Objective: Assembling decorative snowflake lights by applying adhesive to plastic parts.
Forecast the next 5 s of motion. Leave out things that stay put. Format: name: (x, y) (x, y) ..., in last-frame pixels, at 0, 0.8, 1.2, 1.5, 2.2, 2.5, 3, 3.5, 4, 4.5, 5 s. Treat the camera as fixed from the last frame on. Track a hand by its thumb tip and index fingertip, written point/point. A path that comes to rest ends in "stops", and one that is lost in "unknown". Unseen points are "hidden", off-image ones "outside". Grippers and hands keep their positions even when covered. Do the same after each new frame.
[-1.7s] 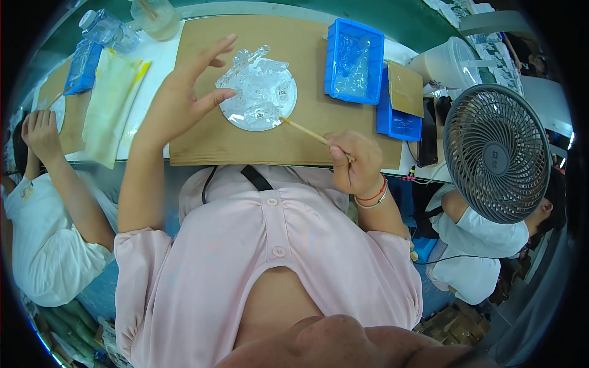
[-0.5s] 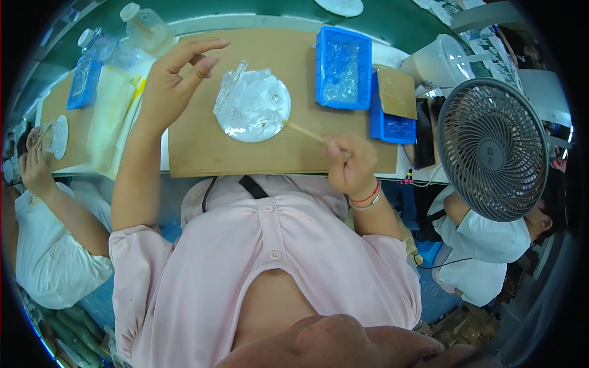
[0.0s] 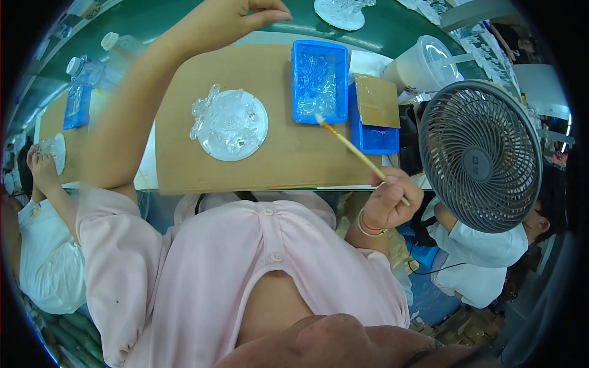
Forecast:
wooden glue brush: (363, 158) (349, 123) (351, 133) (299, 164) (282, 160) (289, 154) (287, 154) (278, 163) (281, 156) (278, 161) (271, 165)
left hand: (277, 25)/outside (205, 127)/(218, 103) (213, 131)/(210, 104) (226, 148)/(202, 94) (227, 142)/(204, 95) unknown
right hand: (392, 192)/(394, 176) (359, 137)/(361, 131) (375, 155)/(377, 144) (321, 178)/(317, 172) (297, 169)/(295, 166) (303, 162)/(302, 160) (300, 166)/(296, 162) (293, 172)/(289, 170) (297, 166)/(295, 162) (294, 169)/(293, 168) (286, 173)/(287, 170)

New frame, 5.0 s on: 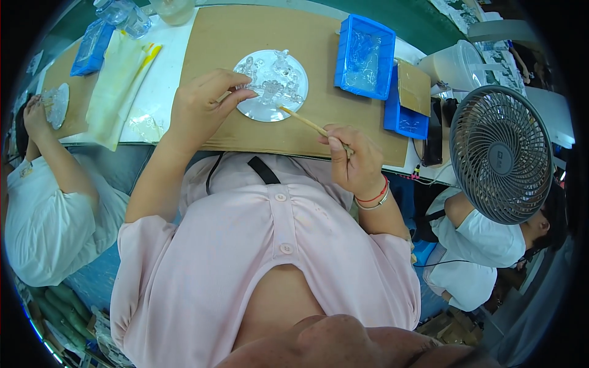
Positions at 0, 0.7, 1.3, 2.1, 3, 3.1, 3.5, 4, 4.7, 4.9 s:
wooden glue brush: (315, 127) (387, 89) (378, 120) (335, 109) (341, 105) (336, 114) (327, 130) (323, 141) (351, 114) (351, 102)
clear snowflake ornament on round base: (270, 85) (276, 79) (274, 79) (276, 80) (276, 83) (276, 85) (282, 90) stops
left hand: (251, 92)/(246, 81) (263, 94)/(254, 73) (262, 95)/(255, 65) (268, 99)/(260, 74) (253, 85)/(256, 70) (260, 90)/(260, 75) (275, 106)/(271, 93) stops
right hand: (330, 137)/(331, 134) (407, 93)/(408, 96) (412, 138)/(409, 134) (356, 109)/(355, 113) (360, 106)/(359, 106) (354, 114)/(355, 115) (337, 130)/(341, 133) (341, 144)/(340, 147) (373, 109)/(369, 114) (371, 100)/(368, 104)

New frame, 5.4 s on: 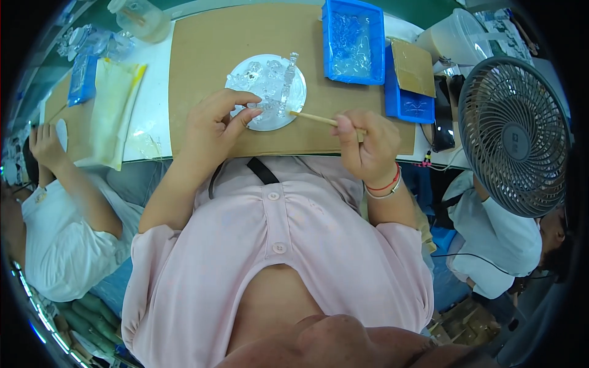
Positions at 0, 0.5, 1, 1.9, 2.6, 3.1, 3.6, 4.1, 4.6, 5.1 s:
wooden glue brush: (327, 121) (346, 130) (338, 112) (368, 68) (426, 98) (413, 133) (376, 77) (385, 69) (374, 60) (370, 64)
clear snowflake ornament on round base: (266, 91) (268, 81) outside outside stops
clear snowflake ornament on round base: (72, 42) (72, 42) (72, 42) (109, 12) hidden (249, 101) (261, 102) (252, 87) stops
left hand: (257, 113)/(256, 102) (245, 96)/(252, 88) outside (107, 13)/(114, 1) unknown
right hand: (339, 116)/(344, 120) (375, 140)/(371, 138) (372, 177)/(377, 151) (378, 145)/(382, 132) (415, 172)/(426, 163) (422, 183)/(435, 167) (388, 75)/(396, 79) (395, 59)/(403, 67) (390, 46)/(394, 57) (381, 57)/(390, 62)

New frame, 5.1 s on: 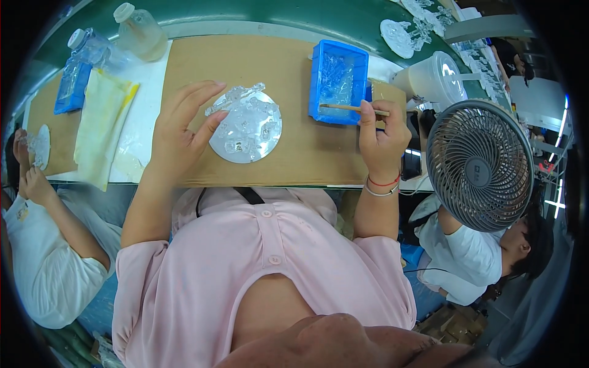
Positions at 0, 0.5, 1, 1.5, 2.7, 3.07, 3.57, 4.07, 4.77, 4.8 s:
wooden glue brush: (353, 109) (362, 110) (391, 122) (311, 142) (285, 140) (274, 142) (268, 130) (241, 153) (277, 124) (275, 123)
right hand: (364, 103)/(371, 107) (377, 105)/(381, 108) (426, 130)/(424, 132) (333, 143)/(341, 141) (303, 138)/(307, 134) (297, 142)/(302, 137) (280, 122)/(285, 123) (243, 168)/(247, 164) (282, 124)/(284, 120) (283, 125)/(286, 120)

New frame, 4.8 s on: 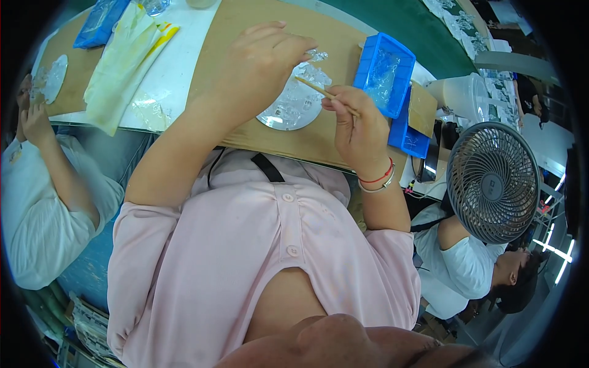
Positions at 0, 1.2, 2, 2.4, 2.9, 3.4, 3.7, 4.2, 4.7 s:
wooden glue brush: (327, 95) (351, 98) (351, 125) (351, 130) (410, 118) (402, 112) (410, 119) (355, 126) (358, 129)
clear snowflake ornament on round base: (294, 95) (299, 93) (300, 91) (299, 91) (306, 84) (300, 84) stops
left hand: (302, 57)/(309, 45) (295, 56)/(307, 44) (290, 57)/(295, 44) (289, 54)/(292, 41) (289, 46)/(290, 33) (287, 44)/(288, 31) (291, 48)/(294, 36) stops
right hand: (335, 99)/(339, 95) (369, 99)/(369, 97) (358, 141)/(361, 136) (361, 147)/(364, 145) (418, 139)/(424, 133) (408, 122)/(412, 119) (418, 137)/(423, 133) (361, 139)/(366, 137) (363, 137)/(368, 134)

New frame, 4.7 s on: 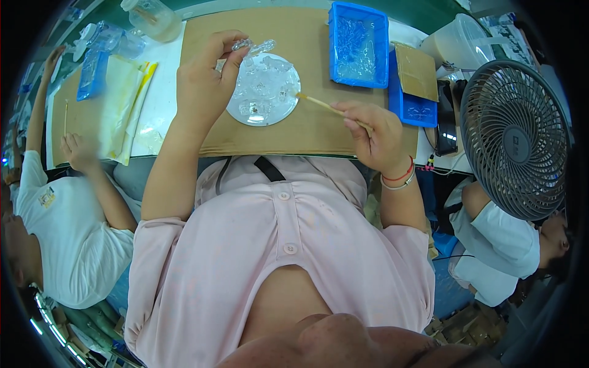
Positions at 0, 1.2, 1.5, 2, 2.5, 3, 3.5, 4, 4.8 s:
wooden glue brush: (335, 110) (321, 135) (338, 123) (329, 130) (353, 112) (387, 66) (383, 100) (348, 114) hidden
left hand: (245, 50)/(240, 37) (239, 67)/(237, 42) (234, 78)/(245, 56) (233, 87)/(235, 62) (239, 85)/(244, 60) (243, 79)/(240, 56) (240, 76)/(236, 56) (246, 78)/(240, 57) (252, 80)/(244, 61)
right hand: (345, 117)/(347, 113) (334, 143)/(337, 139) (354, 129)/(356, 126) (339, 133)/(344, 131) (374, 133)/(377, 131) (395, 69)/(398, 67) (399, 116)/(403, 110) (359, 117)/(365, 114) unknown

